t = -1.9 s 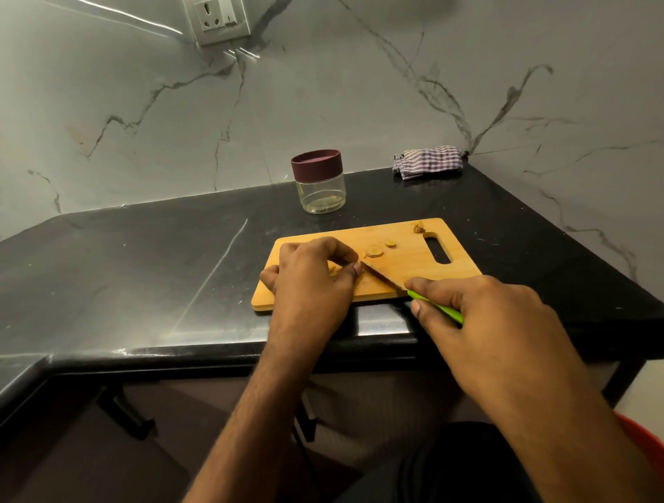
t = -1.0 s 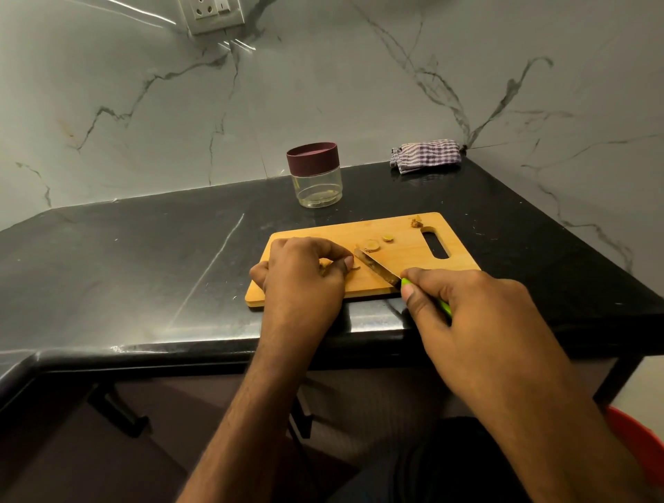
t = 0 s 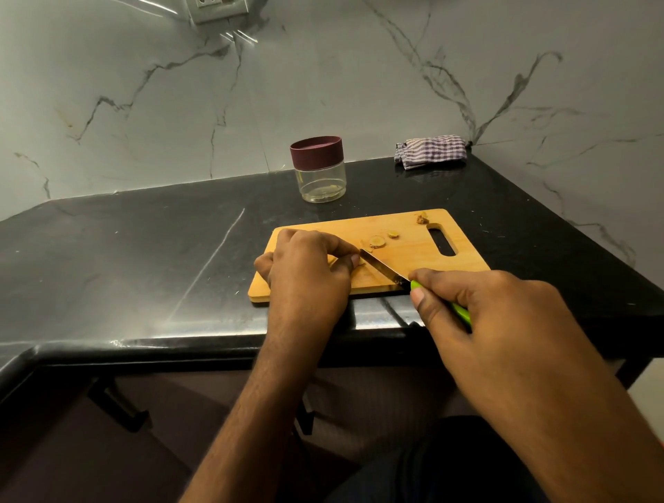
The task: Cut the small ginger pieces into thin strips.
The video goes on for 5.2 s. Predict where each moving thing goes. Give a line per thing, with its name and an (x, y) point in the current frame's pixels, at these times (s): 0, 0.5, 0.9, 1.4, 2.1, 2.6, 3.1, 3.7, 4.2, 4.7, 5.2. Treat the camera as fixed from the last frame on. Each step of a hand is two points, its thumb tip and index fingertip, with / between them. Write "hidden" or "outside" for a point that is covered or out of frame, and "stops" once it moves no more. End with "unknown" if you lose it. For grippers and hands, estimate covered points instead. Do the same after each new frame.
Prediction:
green-handled knife: (412, 285) (392, 275) (414, 290) (416, 290) (400, 278) (399, 283) (419, 294) (416, 279) (395, 279) (378, 270) (415, 295)
left hand: (354, 250)/(357, 243) (356, 248)/(360, 244) (356, 249)/(357, 244) (354, 251)/(372, 234) (355, 245)/(358, 244) (355, 247)/(356, 243) (357, 247)/(361, 232) (356, 245)/(357, 240) (354, 246)/(358, 245) (354, 246)/(356, 245) (354, 246)/(355, 240)
right hand: (412, 273)/(398, 242) (389, 259)/(383, 236) (413, 277)/(402, 241) (412, 282)/(403, 244) (400, 264)/(391, 238) (398, 269)/(389, 247) (415, 289)/(409, 250) (415, 269)/(405, 242) (393, 264)/(385, 244) (380, 281)/(373, 259) (412, 289)/(405, 248)

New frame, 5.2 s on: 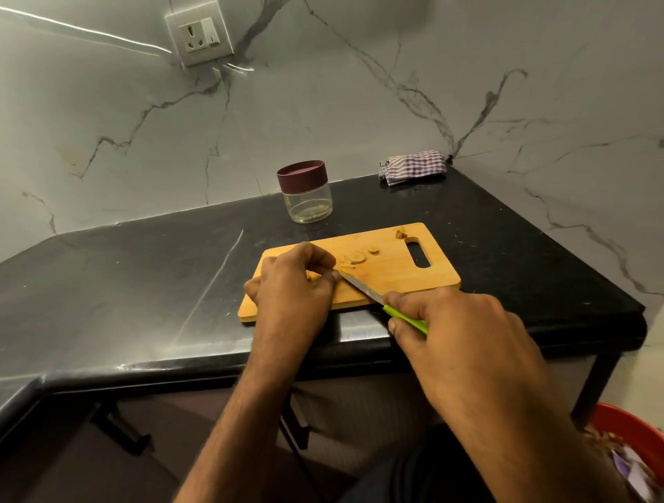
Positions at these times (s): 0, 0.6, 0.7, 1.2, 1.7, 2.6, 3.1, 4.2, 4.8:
green-handled knife: (386, 307) (385, 292) (379, 293) (371, 295) (361, 297) (380, 302) (375, 291) (372, 307) (382, 306)
left hand: (335, 264)/(335, 258) (335, 263)/(328, 244) (333, 262)/(330, 252) (334, 265)/(331, 257) (334, 265)/(333, 255) (338, 265)/(351, 262) (333, 262)/(326, 245) (333, 264)/(324, 239) (321, 256)/(326, 233)
right hand: (381, 302)/(376, 264) (381, 278)/(374, 256) (377, 278)/(369, 264) (364, 279)/(358, 269) (360, 288)/(352, 273) (375, 294)/(371, 256) (373, 275)/(363, 263) (364, 291)/(358, 280) (382, 297)/(372, 252)

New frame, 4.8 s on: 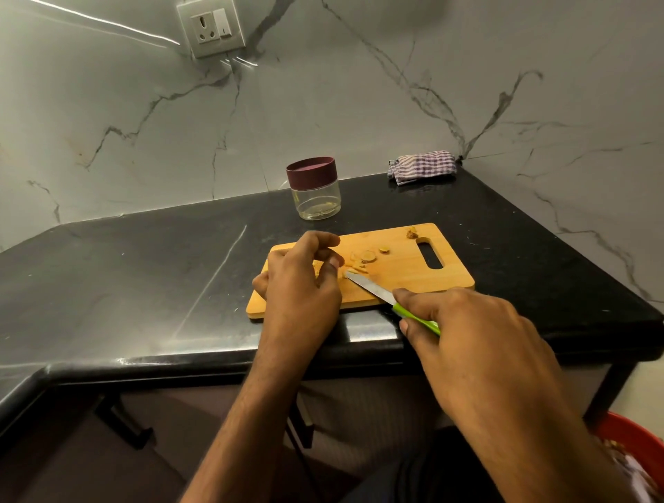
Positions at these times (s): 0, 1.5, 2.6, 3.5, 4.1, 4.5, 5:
green-handled knife: (396, 307) (377, 290) (385, 287) (347, 288) (356, 289) (378, 259) (403, 254)
ginger piece: (351, 270) (339, 268) (320, 266) (308, 270) hidden hidden hidden
left hand: (332, 254)/(338, 231) (295, 242)/(291, 231) (279, 246)/(292, 234) (260, 239)/(278, 238) (314, 252)/(302, 238) (342, 252)/(325, 236) (349, 242)/(335, 220)
right hand: (397, 297)/(386, 252) (372, 279)/(368, 248) (383, 279)/(375, 281) (346, 285)/(342, 245) (358, 282)/(354, 254) (381, 266)/(376, 236) (411, 251)/(407, 228)

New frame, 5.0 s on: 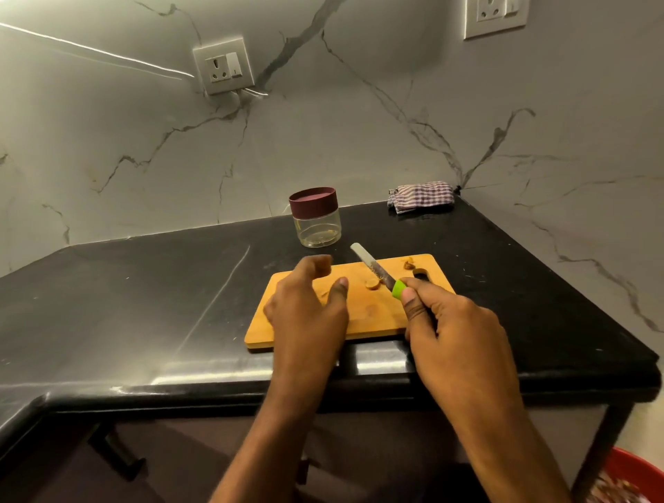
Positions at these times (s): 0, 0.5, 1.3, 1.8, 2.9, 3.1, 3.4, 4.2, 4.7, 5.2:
green-handled knife: (397, 288) (418, 286) (401, 306) (391, 327) (395, 331) (379, 323) (391, 334) (400, 330) (391, 328) (389, 328)
round ginger slice: (371, 282) (382, 281) (369, 298) (360, 309) (355, 308) stops
left hand: (346, 275)/(333, 252) (386, 280)/(374, 255) (358, 297)/(347, 273) (354, 298)/(354, 294) (350, 300)/(354, 296) (351, 299)/(355, 297) (350, 299)/(354, 299) (352, 300)/(364, 273) (351, 297)/(348, 293) (353, 299)/(353, 294)
right hand: (404, 287)/(402, 263) (426, 282)/(421, 265) (405, 302)/(404, 275) (393, 321)/(383, 289) (397, 332)/(381, 304) (380, 318)/(372, 296) (391, 336)/(382, 307) (401, 329)/(393, 293) (392, 325)/(382, 297) (391, 326)/(381, 301)

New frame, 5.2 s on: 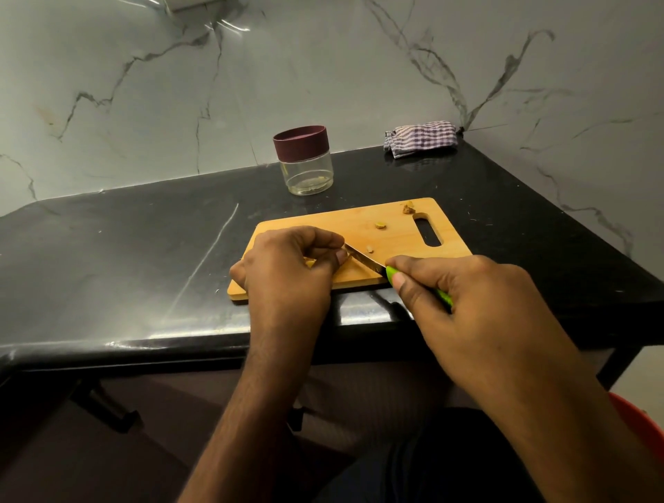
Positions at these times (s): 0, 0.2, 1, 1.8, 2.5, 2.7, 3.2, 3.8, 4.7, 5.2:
green-handled knife: (389, 273) (373, 265) (396, 277) (396, 271) (393, 274) (380, 269) (399, 284) (393, 275) (400, 275) (402, 277)
left hand: (347, 244)/(347, 238) (347, 244)/(345, 238) (340, 249)/(377, 239) (348, 244)/(347, 241) (351, 242)/(352, 241) (351, 244)/(354, 242) (350, 247)/(349, 245) (356, 245)/(374, 243) (345, 244)/(346, 234) (347, 242)/(347, 237)
right hand: (392, 269)/(380, 244) (373, 259)/(367, 240) (398, 279)/(390, 245) (396, 269)/(384, 246) (391, 267)/(376, 240) (378, 264)/(370, 236) (397, 285)/(389, 250) (393, 276)/(386, 244) (402, 270)/(385, 251) (402, 269)/(383, 245)

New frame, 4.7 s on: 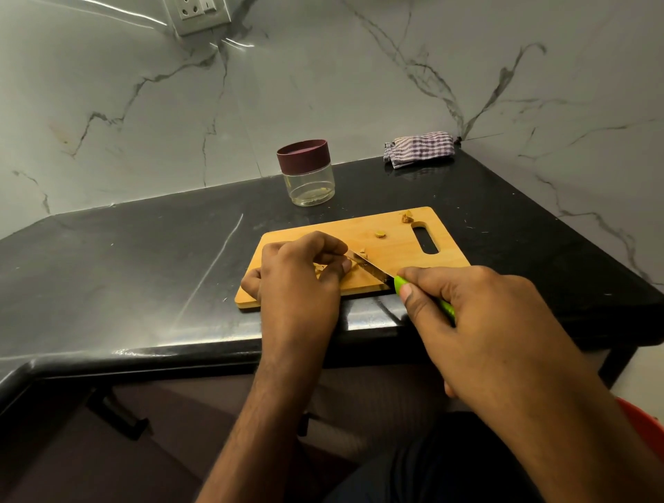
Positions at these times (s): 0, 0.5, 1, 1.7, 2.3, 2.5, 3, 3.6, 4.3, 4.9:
green-handled knife: (397, 282) (399, 283) (378, 271) (405, 291) (403, 281) (400, 280) (397, 282) (383, 279) (402, 289) (405, 286)
left hand: (346, 253)/(347, 244) (348, 251)/(348, 246) (348, 251)/(349, 247) (352, 255)/(361, 247) (346, 253)/(348, 239) (348, 252)/(346, 246) (355, 253)/(350, 252) (350, 250)/(344, 250) (348, 254)/(353, 241) (348, 252)/(347, 243)
right hand: (398, 277)/(384, 259) (398, 276)/(380, 254) (377, 265)/(372, 249) (405, 285)/(399, 249) (404, 276)/(396, 249) (401, 274)/(391, 256) (399, 274)/(386, 256) (383, 272)/(378, 256) (403, 290)/(397, 255) (408, 275)/(397, 266)

